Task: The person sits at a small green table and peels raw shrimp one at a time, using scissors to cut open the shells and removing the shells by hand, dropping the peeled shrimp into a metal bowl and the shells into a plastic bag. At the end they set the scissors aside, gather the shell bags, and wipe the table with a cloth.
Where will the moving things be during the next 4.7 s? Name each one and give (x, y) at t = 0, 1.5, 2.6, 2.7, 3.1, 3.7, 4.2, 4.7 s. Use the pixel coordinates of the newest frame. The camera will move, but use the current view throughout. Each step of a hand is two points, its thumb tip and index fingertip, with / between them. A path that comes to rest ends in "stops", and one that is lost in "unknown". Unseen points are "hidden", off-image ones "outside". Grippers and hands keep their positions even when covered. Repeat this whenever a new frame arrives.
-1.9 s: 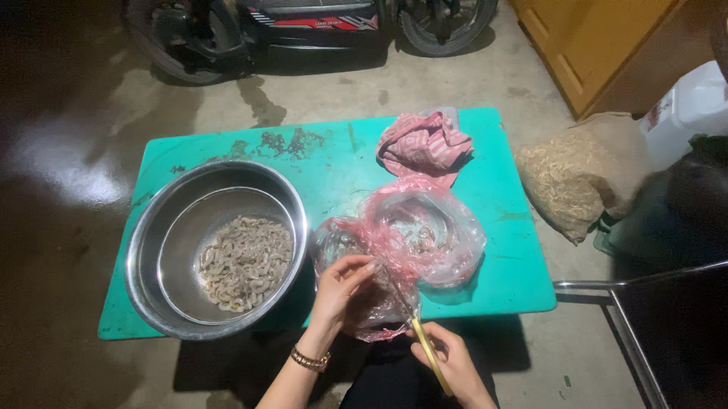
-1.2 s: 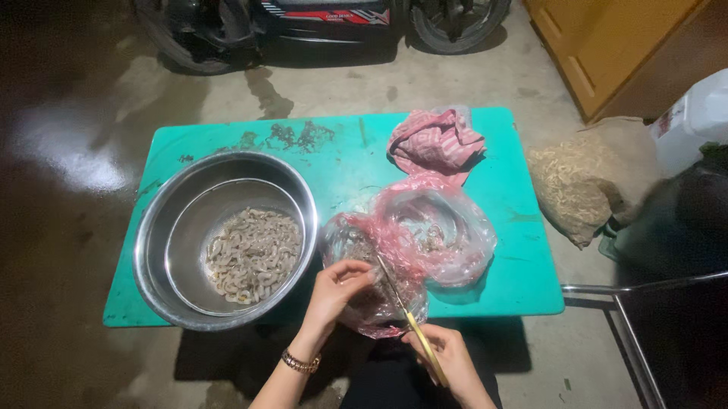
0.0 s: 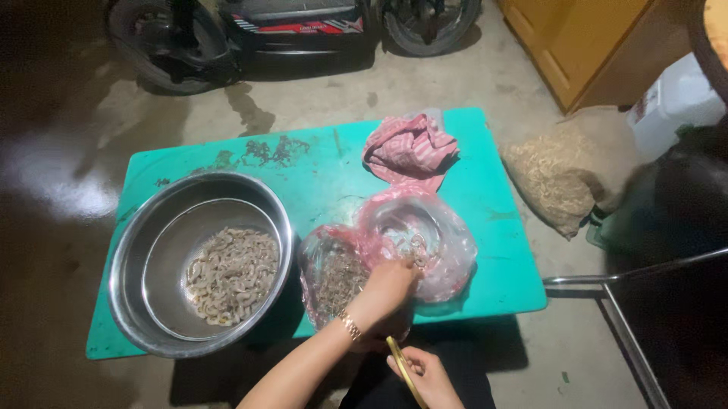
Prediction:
left hand: (412, 280)/(414, 278) (407, 255)/(411, 250) (339, 299)/(343, 291) (339, 300)/(343, 292) (335, 297)/(336, 285) (359, 269)/(362, 251) (414, 236)/(415, 238) (412, 241)/(410, 231)
right hand: (390, 363)/(394, 369) (382, 369)/(385, 374) (385, 368)/(378, 362) (382, 362)/(376, 355) (390, 353)/(381, 353) (387, 355)/(380, 357) (392, 364)/(386, 368) (388, 363)/(383, 369)

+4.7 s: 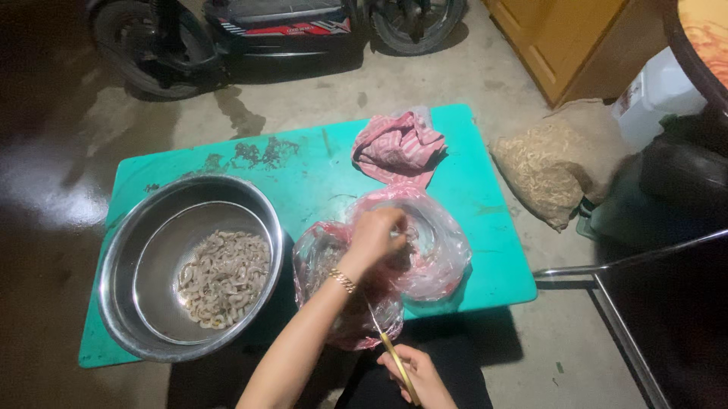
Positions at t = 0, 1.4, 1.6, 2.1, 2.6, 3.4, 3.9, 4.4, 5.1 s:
gold-handled scissors: (382, 335) (376, 330) (376, 329) (377, 324) (380, 317) (381, 333) stops
small raw shrimp: (400, 232) (337, 273) (339, 280) (344, 288) (261, 284) hidden hidden hidden hidden
left hand: (404, 237)/(401, 226) (329, 279)/(331, 272) (330, 282)/(333, 275) (335, 287)/(338, 281) (261, 288)/(260, 276) (396, 243)/(396, 232) (395, 254)/(391, 246) (387, 236)/(390, 228) (397, 254)/(392, 246)
right hand: (385, 359)/(380, 364) (378, 370)/(373, 355) (380, 365)/(373, 352) (377, 349)/(375, 347) (380, 343)/(378, 342) (382, 359)/(384, 363) stops

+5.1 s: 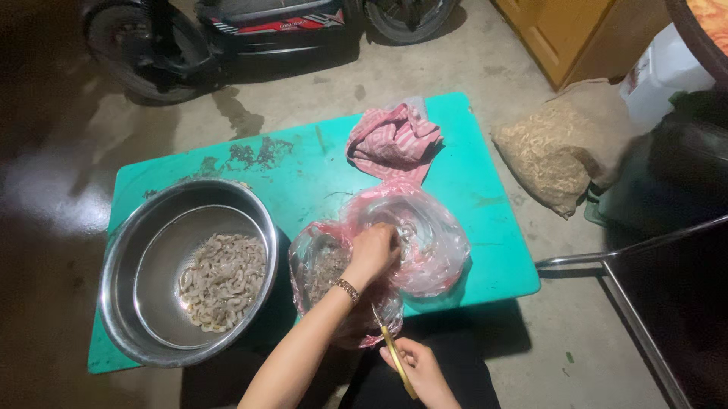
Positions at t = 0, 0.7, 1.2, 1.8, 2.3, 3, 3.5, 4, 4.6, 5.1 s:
gold-handled scissors: (383, 328) (381, 330) (382, 332) (387, 331) (384, 344) (376, 325) (379, 318) (382, 326) (384, 331) (391, 338)
small raw shrimp: hidden hidden hidden (388, 241) (342, 289) (332, 291) hidden hidden hidden hidden
small raw shrimp: hidden hidden hidden hidden hidden hidden hidden hidden (407, 226) (354, 258)
left hand: (398, 249)/(393, 242) (399, 250)/(400, 245) (387, 247)/(392, 242) (390, 254)/(389, 240) (338, 293)/(338, 286) (330, 294)/(330, 286) (248, 295)/(232, 271) (400, 223)/(406, 220) (409, 232)/(402, 224) (346, 264)/(348, 256)
right hand: (382, 354)/(387, 363) (381, 356)/(385, 363) (381, 357)/(387, 365) (385, 356)/(388, 364) (390, 380)/(379, 363) (382, 347)/(372, 350) (382, 342)/(376, 346) (383, 352)/(378, 353) (382, 356)/(381, 361) (392, 371)/(384, 358)

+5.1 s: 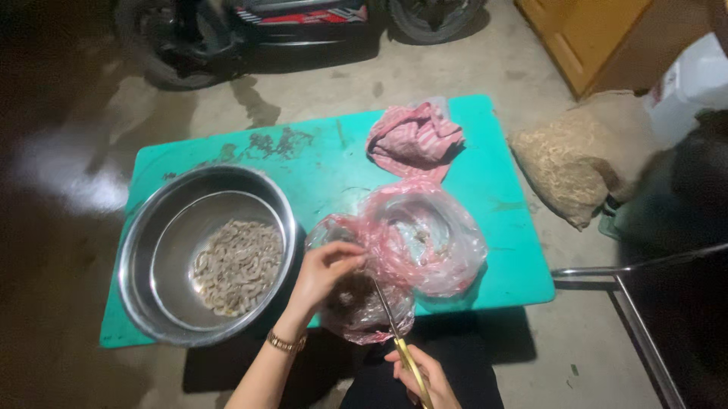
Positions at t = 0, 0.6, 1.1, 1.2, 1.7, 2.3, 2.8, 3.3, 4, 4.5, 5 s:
gold-handled scissors: (398, 339) (383, 330) (387, 329) (389, 328) (393, 335) (401, 335) (394, 336) (387, 327) (393, 319) (399, 322) (397, 338)
small raw shrimp: (366, 257) (345, 288) hidden hidden hidden hidden hidden hidden hidden hidden hidden
small raw shrimp: hidden hidden hidden hidden hidden (401, 235) (359, 277) (357, 284) (249, 256) hidden hidden
left hand: (359, 263)/(361, 255) (341, 294)/(342, 286) (293, 254)/(288, 238) (351, 256)/(354, 241) (416, 226)/(415, 225) (396, 239)/(400, 232) (349, 278)/(354, 273) (346, 284)/(351, 279) (246, 261)/(255, 248) (312, 263)/(310, 241) (468, 319)/(473, 297)
right hand: (398, 372)/(390, 359) (386, 353)/(377, 357) (389, 350)/(380, 356) (392, 350)/(382, 357) (393, 358)/(386, 365) (399, 361)/(393, 364) (398, 369)/(386, 356) (392, 351)/(385, 361) (404, 339)/(387, 347) (405, 346)/(391, 350) (407, 360)/(401, 364)

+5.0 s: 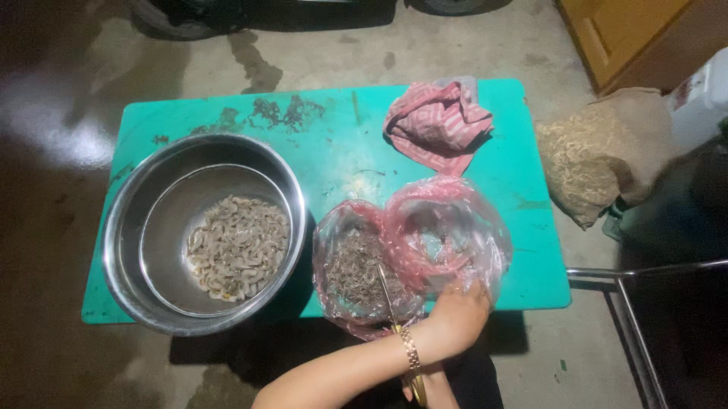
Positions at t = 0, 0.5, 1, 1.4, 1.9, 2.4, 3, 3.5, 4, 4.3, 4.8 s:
large pink translucent plastic bag: (446, 239) (444, 241) (438, 234) (437, 230) (428, 225) (425, 224) (436, 223) stops
left hand: (474, 316)/(481, 294) (457, 266)/(462, 265) (457, 250)/(469, 242) (461, 242)/(463, 238) (462, 238)/(460, 232) (460, 230)/(458, 230) (465, 231)/(466, 232) (458, 231)/(462, 225) (452, 224)/(451, 227) (439, 223)/(437, 218) (458, 236)/(450, 233)
right hand: (405, 348)/(398, 352) (392, 353)/(386, 359) (389, 355)/(382, 361) (382, 358)/(384, 367) (385, 358)/(378, 352) (383, 357)/(382, 357) stops

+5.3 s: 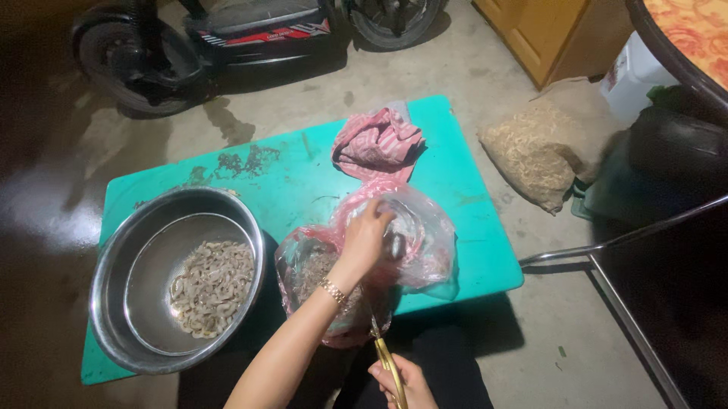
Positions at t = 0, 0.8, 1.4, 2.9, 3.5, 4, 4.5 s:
gold-handled scissors: (379, 340) (384, 343) (393, 364) (385, 349) (374, 326) (379, 309) (371, 329)
left hand: (384, 235)/(392, 219) (436, 268)/(437, 264) (448, 269)/(446, 266) (313, 287)/(312, 280) (322, 291)/(320, 285) (316, 292)/(315, 284) (338, 275)/(340, 251)
right hand: (374, 367)/(376, 373) (377, 368)/(379, 371) (381, 372)/(377, 368) (392, 392)/(384, 372) (375, 350)/(372, 349) (385, 329)/(377, 333) (376, 358)/(372, 358)

